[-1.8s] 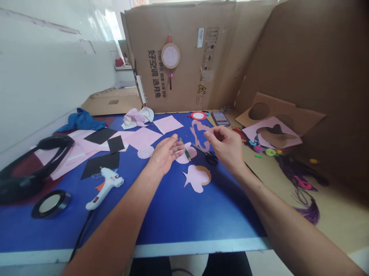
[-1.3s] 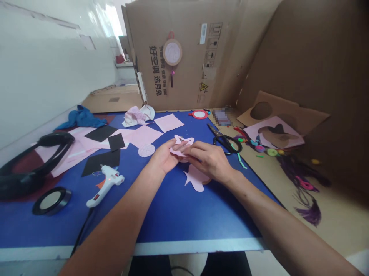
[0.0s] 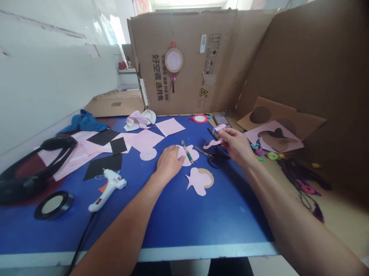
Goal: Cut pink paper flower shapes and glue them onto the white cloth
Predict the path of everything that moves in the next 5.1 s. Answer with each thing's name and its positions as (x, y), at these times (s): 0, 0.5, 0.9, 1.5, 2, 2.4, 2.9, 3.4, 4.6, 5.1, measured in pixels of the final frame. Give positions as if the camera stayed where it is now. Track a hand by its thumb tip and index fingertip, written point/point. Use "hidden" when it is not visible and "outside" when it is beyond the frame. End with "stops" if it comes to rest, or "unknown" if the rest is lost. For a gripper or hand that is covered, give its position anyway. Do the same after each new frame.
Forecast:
pink paper flower outline: (216, 136) (206, 126) (187, 135) (185, 135) (185, 135) (185, 135) (185, 135) (185, 135) (191, 133) (187, 117)
larger pink paper flower: (189, 155) (189, 155) (189, 155) (189, 155) (189, 155) (188, 155) (188, 154) (187, 146) (217, 124) (202, 133)
green pencil: (187, 153) (187, 153) (187, 153) (188, 138) hidden hidden hidden hidden (208, 143) hidden
left hand: (183, 157)/(184, 153) (184, 159)/(184, 155) (185, 159)/(183, 155) (183, 159)/(181, 155) (183, 159)/(178, 154) (184, 160)/(178, 154) (184, 160)/(180, 154) (179, 146)/(177, 148) (181, 134)/(176, 133) (179, 121)/(170, 125)
right hand: (216, 130)/(219, 134) (206, 119)/(208, 124) (198, 140)/(200, 135) (196, 148)/(194, 140) (200, 151)/(197, 147) (194, 148)/(193, 143) (191, 143)/(192, 141) (197, 145)/(198, 135) (224, 127)/(225, 130) (212, 131)/(211, 132)

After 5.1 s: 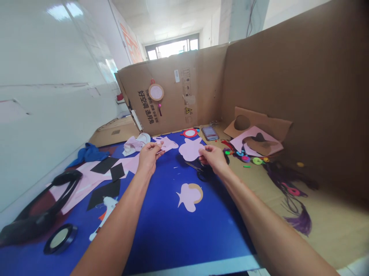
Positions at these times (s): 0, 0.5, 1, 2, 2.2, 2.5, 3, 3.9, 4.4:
pink paper flower outline: (165, 144) (180, 149) (178, 153) (170, 160) (170, 160) (170, 161) (170, 161) stops
larger pink paper flower: (191, 149) (181, 151) (180, 154) (175, 161) (175, 161) (175, 162) stops
left hand: (165, 144)/(158, 148) (176, 155)/(170, 160) (177, 161)/(172, 165) (173, 160)/(171, 157) (174, 159)/(171, 156) (172, 158)/(172, 158) stops
right hand: (199, 146)/(200, 146) (189, 151)/(189, 151) (190, 152)/(189, 152) (184, 155)/(188, 156) (182, 159)/(188, 158) (182, 160)/(188, 161) (182, 159)/(188, 160) (185, 154)/(191, 158) (183, 158)/(189, 160)

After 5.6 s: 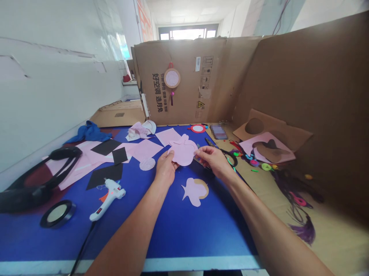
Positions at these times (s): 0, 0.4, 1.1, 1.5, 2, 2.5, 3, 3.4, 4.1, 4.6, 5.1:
left hand: (174, 149)/(176, 149) (178, 147)/(178, 149) (181, 148)/(180, 151) (181, 148)/(181, 151) (179, 147)/(180, 152) (181, 149)/(181, 153) (181, 149)/(180, 153) (182, 150)/(181, 153) stops

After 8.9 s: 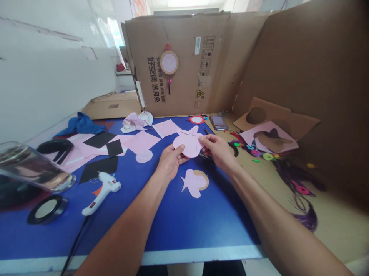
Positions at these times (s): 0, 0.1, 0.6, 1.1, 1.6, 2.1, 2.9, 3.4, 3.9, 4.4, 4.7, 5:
left hand: (186, 144)/(185, 143) (188, 145)/(186, 143) (188, 149)/(186, 145) (188, 147)/(186, 144) (179, 140)/(179, 144) (179, 140)/(178, 145) (179, 141)/(179, 145) (180, 141)/(179, 145) (178, 142)/(178, 145) (179, 142)/(177, 146) (177, 142)/(175, 146) (175, 142)/(173, 146)

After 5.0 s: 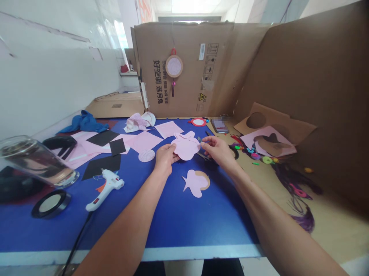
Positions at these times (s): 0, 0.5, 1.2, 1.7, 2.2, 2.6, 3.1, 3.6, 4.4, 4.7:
pink paper flower outline: (187, 144) (188, 144) (188, 146) (196, 143) (199, 148) stops
larger pink paper flower: (186, 146) (186, 146) (185, 145) (180, 145) (174, 147) (174, 146) (178, 146) (178, 154) stops
smaller pink paper flower: (195, 182) (195, 182) (195, 182) (195, 182) (195, 182) (195, 182) (195, 186) (193, 178) (184, 148) (176, 148)
left hand: (178, 143)/(176, 147) (179, 141)/(175, 146) (176, 141)/(173, 146) (171, 144)/(170, 145) (170, 146)/(167, 145) (170, 145)/(167, 145) (169, 145)/(167, 144) (167, 145)/(164, 142) (183, 146)/(177, 148) (175, 144)/(170, 145)
right hand: (198, 144)/(201, 142) (194, 148)/(198, 147) (194, 146)/(199, 148) (200, 141)/(206, 145) (202, 149)/(202, 144) (193, 186)/(185, 171) (194, 185)/(189, 174) (190, 176)/(192, 173) (193, 161)/(193, 156) (205, 193)/(194, 178)

